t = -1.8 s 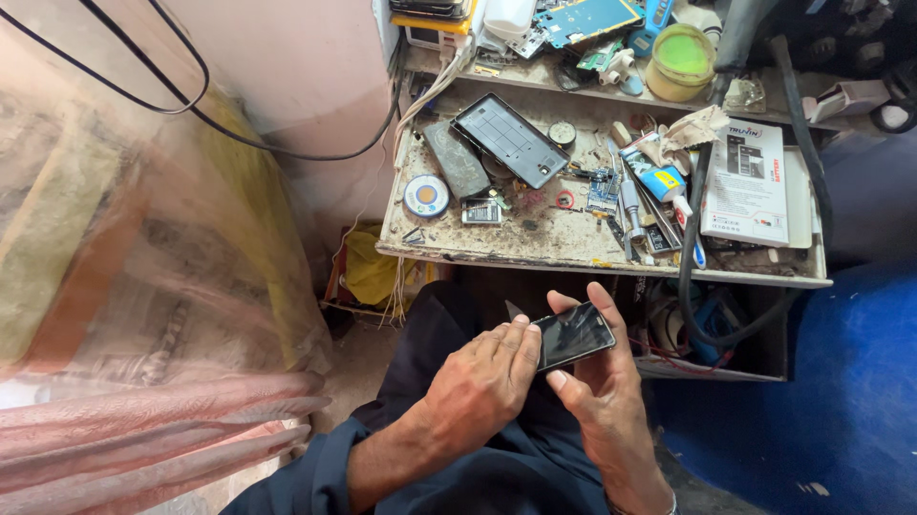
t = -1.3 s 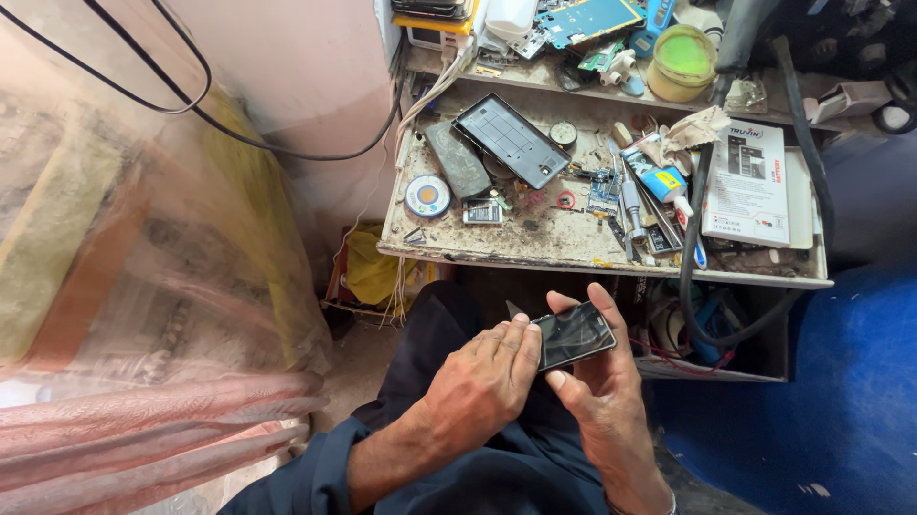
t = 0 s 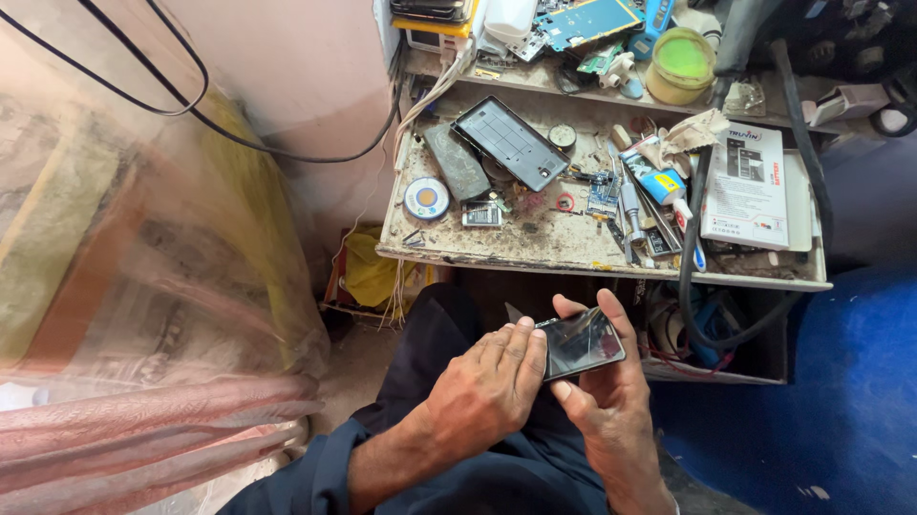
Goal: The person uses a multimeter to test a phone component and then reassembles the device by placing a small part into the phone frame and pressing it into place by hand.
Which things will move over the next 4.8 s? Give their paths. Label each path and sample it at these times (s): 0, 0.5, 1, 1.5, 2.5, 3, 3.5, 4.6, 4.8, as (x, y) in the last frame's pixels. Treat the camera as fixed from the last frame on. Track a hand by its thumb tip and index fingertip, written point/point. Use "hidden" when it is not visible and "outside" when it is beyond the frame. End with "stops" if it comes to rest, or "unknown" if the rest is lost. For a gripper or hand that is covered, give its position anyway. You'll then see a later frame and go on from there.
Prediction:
black smartphone without back cover: (569, 348) (569, 348) (571, 348) (570, 348) (559, 292) (519, 285) (480, 278) (485, 338) (483, 344)
left hand: (527, 369)/(534, 328) (529, 367)/(534, 326) (529, 366)/(534, 327) (530, 364)/(535, 325) (519, 323)/(518, 296) (487, 291)/(484, 263) (483, 284)/(482, 262) (499, 380)/(497, 358) (499, 387)/(496, 363)
right hand: (554, 388)/(598, 294) (554, 389)/(599, 294) (555, 389)/(599, 296) (554, 387)/(599, 293) (538, 291)/(566, 215) unknown

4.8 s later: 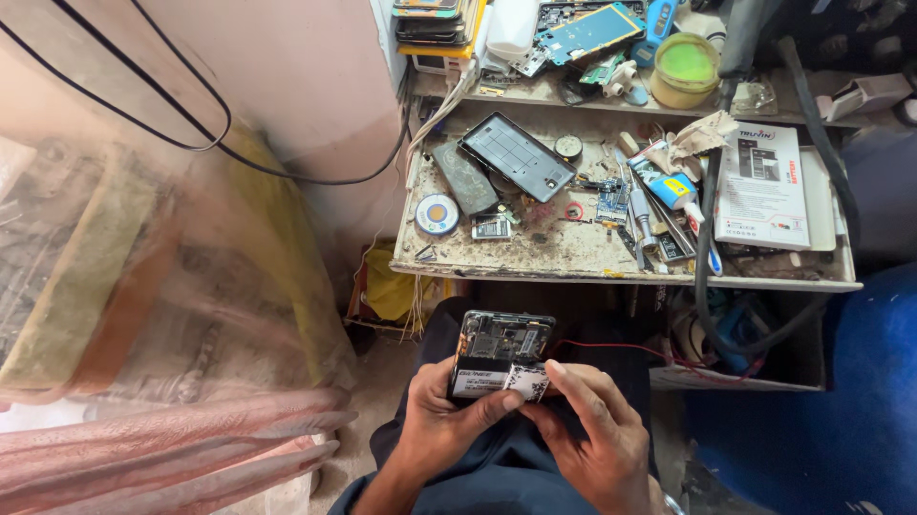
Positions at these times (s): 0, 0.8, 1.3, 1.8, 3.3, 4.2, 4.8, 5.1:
black smartphone without back cover: (500, 356) (507, 359) (510, 360) (507, 346) (559, 326) (565, 329) (603, 348) (609, 350)
small white phone battery: (526, 382) (534, 383) (535, 386) (529, 370) hidden hidden (574, 320) (579, 320)
left hand: (517, 399)/(513, 374) (529, 405)/(523, 375) (531, 414)/(527, 380) (522, 392)/(520, 368) (514, 354)/(519, 317) (520, 350)/(525, 316) (561, 363)/(560, 323) (566, 363)/(567, 324)
right hand: (526, 408)/(551, 364) (528, 408)/(561, 359) (531, 415)/(565, 359) (534, 400)/(555, 334) (556, 362)/(582, 276) (561, 366)/(588, 281) (592, 390)/(645, 300) (598, 393)/(652, 303)

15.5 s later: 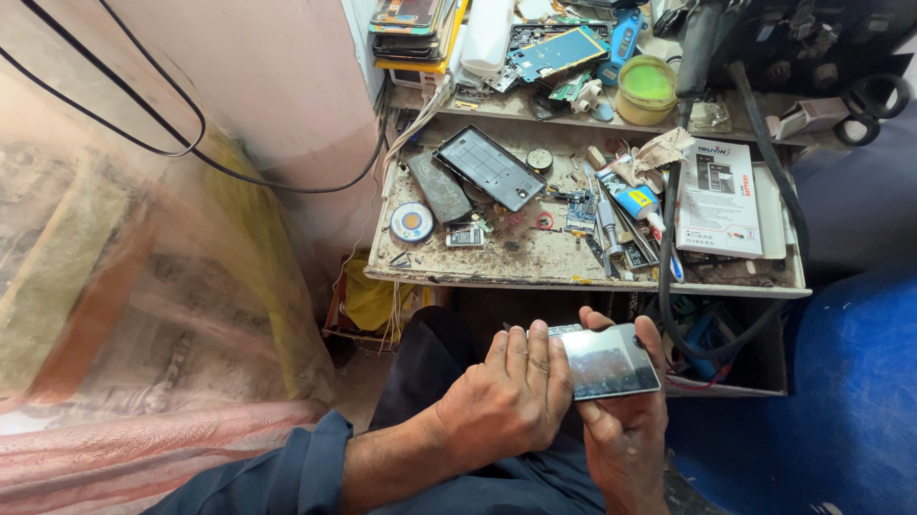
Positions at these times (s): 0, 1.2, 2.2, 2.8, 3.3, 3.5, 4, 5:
black smartphone without back cover: (595, 363) (597, 366) (562, 371) (537, 352) (530, 353) (525, 351) (509, 351) (511, 363)
small white phone battery: (565, 330) (567, 328) (561, 391) (559, 384) (555, 392) (555, 394) (583, 380) (597, 232)
left hand: (553, 368)/(551, 332) (555, 372)/(552, 334) (550, 410)/(553, 384) (546, 402)/(547, 385) (539, 412)/(539, 384) (537, 416)/(535, 382) (516, 385)/(524, 365) (509, 378)/(522, 365)
right hand: (577, 403)/(639, 319) (571, 406)/(648, 319) (581, 417)/(590, 359) (570, 392)/(565, 384) (565, 400)/(563, 390) (564, 403)/(566, 392) (593, 388)/(596, 372) (603, 241)/(614, 224)

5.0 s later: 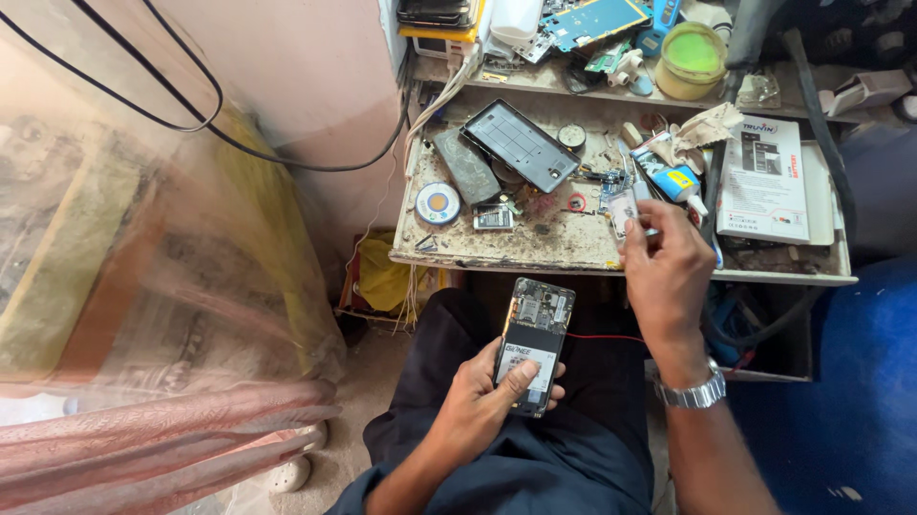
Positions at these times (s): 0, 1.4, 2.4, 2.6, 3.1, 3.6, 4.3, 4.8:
black smartphone without back cover: (533, 346) (546, 375) (545, 378) (544, 378) (546, 368) stops
left hand: (531, 361)/(543, 349) (521, 344)/(533, 345) (516, 350)/(526, 348) (514, 351)/(524, 348) (517, 344)/(525, 343) (515, 345)/(513, 343) (516, 339)/(520, 342) (515, 342)/(519, 350)
right hand: (630, 223)/(642, 205) (570, 323)/(554, 309) (561, 325)/(546, 310) stops

